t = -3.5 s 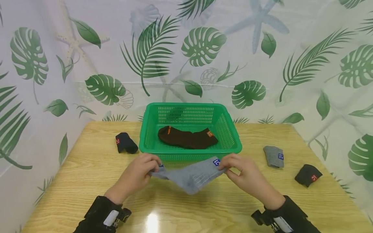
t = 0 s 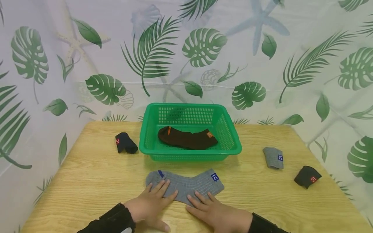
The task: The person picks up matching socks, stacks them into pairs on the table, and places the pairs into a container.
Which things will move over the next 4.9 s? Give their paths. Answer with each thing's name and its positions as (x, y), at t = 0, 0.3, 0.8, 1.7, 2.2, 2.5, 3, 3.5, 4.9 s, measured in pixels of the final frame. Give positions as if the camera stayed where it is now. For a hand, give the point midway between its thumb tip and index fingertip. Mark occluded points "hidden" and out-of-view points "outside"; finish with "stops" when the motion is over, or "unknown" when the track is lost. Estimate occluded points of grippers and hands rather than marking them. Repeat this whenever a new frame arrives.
gray sock with blue logo: (273, 158) (273, 158) (264, 160) (249, 164) (233, 165) (221, 164) (196, 179) (186, 199) (188, 189)
left hand: (181, 203) (184, 200) (177, 187) (177, 189) (184, 190) (190, 189) (198, 185) (182, 166) (166, 174)
right hand: (197, 214) (213, 186) unknown

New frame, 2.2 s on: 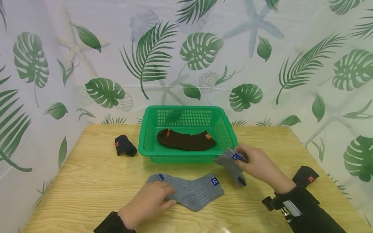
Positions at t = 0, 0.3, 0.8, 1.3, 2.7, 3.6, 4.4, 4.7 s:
gray sock with blue logo: (231, 165) (218, 164) (194, 179) (184, 198) (187, 190) (186, 188) stops
left hand: (183, 191) (189, 190) (196, 186) (181, 167) (165, 175) (165, 174) (182, 200) (179, 202)
right hand: (236, 154) (225, 150) (207, 158) (206, 184) (219, 175) (219, 178) (197, 209) (200, 214)

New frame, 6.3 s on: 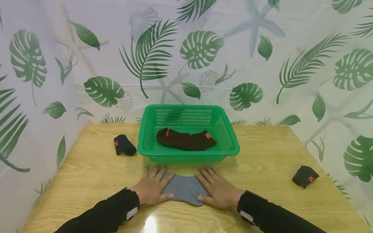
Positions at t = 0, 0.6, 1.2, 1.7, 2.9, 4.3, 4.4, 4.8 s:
left hand: (181, 178) (178, 174) (158, 179) (159, 179) (167, 177) (207, 214) (207, 214) (189, 181)
right hand: (202, 179) (207, 172) (222, 179) (222, 177) (223, 187) (216, 181) (218, 180) (223, 182)

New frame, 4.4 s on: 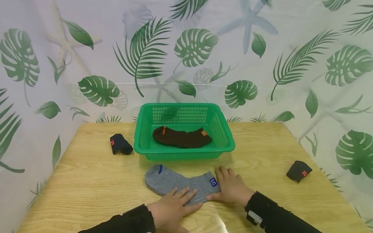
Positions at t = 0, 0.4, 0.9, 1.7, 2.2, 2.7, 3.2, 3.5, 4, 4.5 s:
gray sock with blue logo: (183, 184) (183, 184) (185, 189) (184, 183) (185, 149) (187, 155) (187, 184) (188, 183) (186, 161) (187, 153)
green plastic basket: (184, 131) (184, 131) (184, 131) (184, 131) (184, 131) (184, 133) (186, 152) stops
left hand: (203, 210) (186, 178) (158, 174) (159, 166) (158, 137) (161, 139) (160, 162) (161, 161) (164, 137) (166, 133)
right hand: (215, 177) (219, 178) (219, 179) (217, 170) (221, 143) (221, 146) (226, 168) (226, 168) (220, 150) (219, 143)

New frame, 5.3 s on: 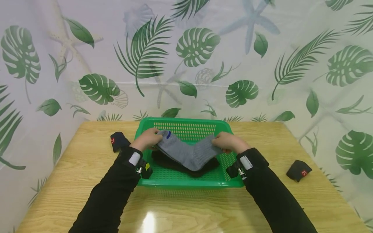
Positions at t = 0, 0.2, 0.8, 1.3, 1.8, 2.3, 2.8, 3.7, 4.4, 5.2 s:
gray sock with blue logo: (188, 154) (188, 157) (186, 159) (186, 159) (186, 159) (184, 140) stops
green plastic basket: (186, 153) (186, 153) (186, 153) (186, 153) (186, 153) (186, 153) (186, 153) (186, 153) (186, 151) (188, 135)
left hand: (169, 135) (169, 138) (167, 146) (167, 145) (167, 147) (180, 151) (179, 159) (174, 152) (142, 127) (138, 148)
right hand: (219, 142) (218, 143) (216, 149) (215, 149) (214, 154) (201, 154) (197, 165) (200, 162) (204, 172) (206, 155)

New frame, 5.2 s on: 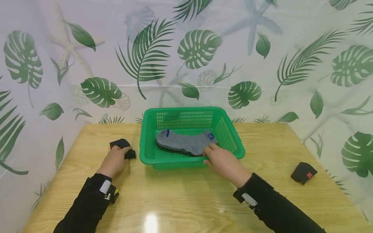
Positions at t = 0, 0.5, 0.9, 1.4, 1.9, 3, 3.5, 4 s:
black sock with red logo: (124, 147) (134, 167) (174, 197) (186, 192) (198, 189) (199, 174) (190, 194) (191, 193)
left hand: (140, 150) (149, 164) (178, 190) (185, 185) (182, 174) (194, 183) (171, 178) (180, 179)
right hand: (209, 158) (204, 161) (185, 194) (194, 183) (206, 176) (215, 159) (220, 174) (213, 175)

